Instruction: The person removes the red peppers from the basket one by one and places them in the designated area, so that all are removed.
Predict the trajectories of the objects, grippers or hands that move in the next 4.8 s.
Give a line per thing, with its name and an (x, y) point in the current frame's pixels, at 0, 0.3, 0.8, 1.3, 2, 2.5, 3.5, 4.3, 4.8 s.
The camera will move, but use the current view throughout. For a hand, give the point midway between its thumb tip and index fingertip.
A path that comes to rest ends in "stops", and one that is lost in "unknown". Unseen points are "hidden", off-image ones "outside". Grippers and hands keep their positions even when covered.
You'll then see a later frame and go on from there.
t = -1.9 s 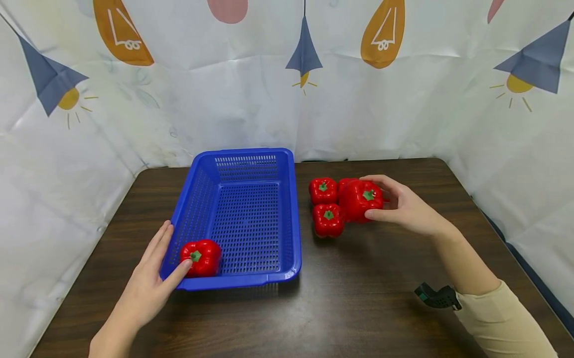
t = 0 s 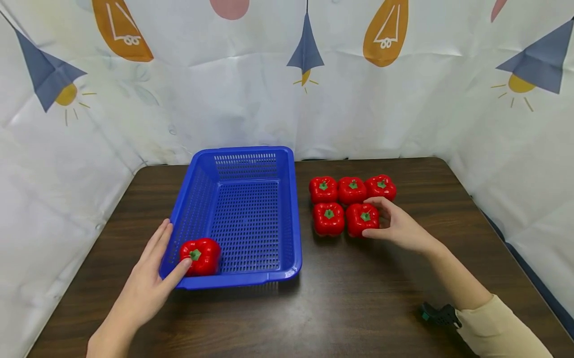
right hand: (357, 219) (357, 216) (359, 217) (364, 211) (368, 204) (353, 192) (315, 201) (310, 205) (299, 209)

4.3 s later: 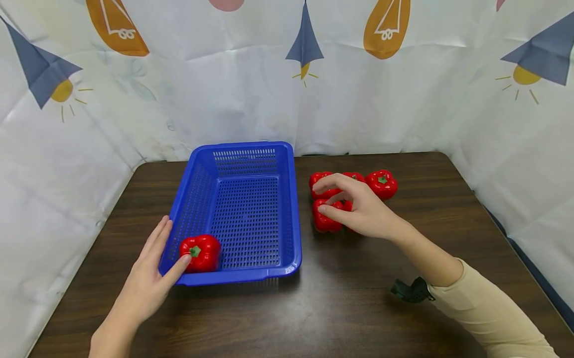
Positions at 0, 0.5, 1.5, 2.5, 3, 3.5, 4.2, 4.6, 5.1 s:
red bell pepper: (200, 254) (200, 254) (200, 254) (200, 254) (199, 254) (206, 252) (214, 250) (214, 251) (221, 243)
right hand: (309, 201) (298, 206) (253, 222) (206, 249) (200, 254) (202, 245) (205, 250) (206, 250) (210, 243)

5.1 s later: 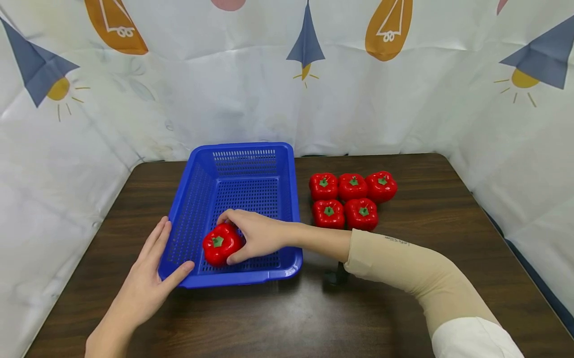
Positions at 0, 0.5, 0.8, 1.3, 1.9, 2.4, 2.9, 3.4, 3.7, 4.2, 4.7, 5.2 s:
red bell pepper: (222, 245) (228, 243) (231, 244) (246, 237) (275, 221) (301, 208) (331, 200) (354, 197) (363, 197) (374, 196) (398, 196) (411, 211)
right hand: (211, 245) (217, 243) (221, 244) (237, 236) (268, 220) (299, 207) (329, 199) (354, 195) (363, 196) (375, 196) (397, 196) (408, 209)

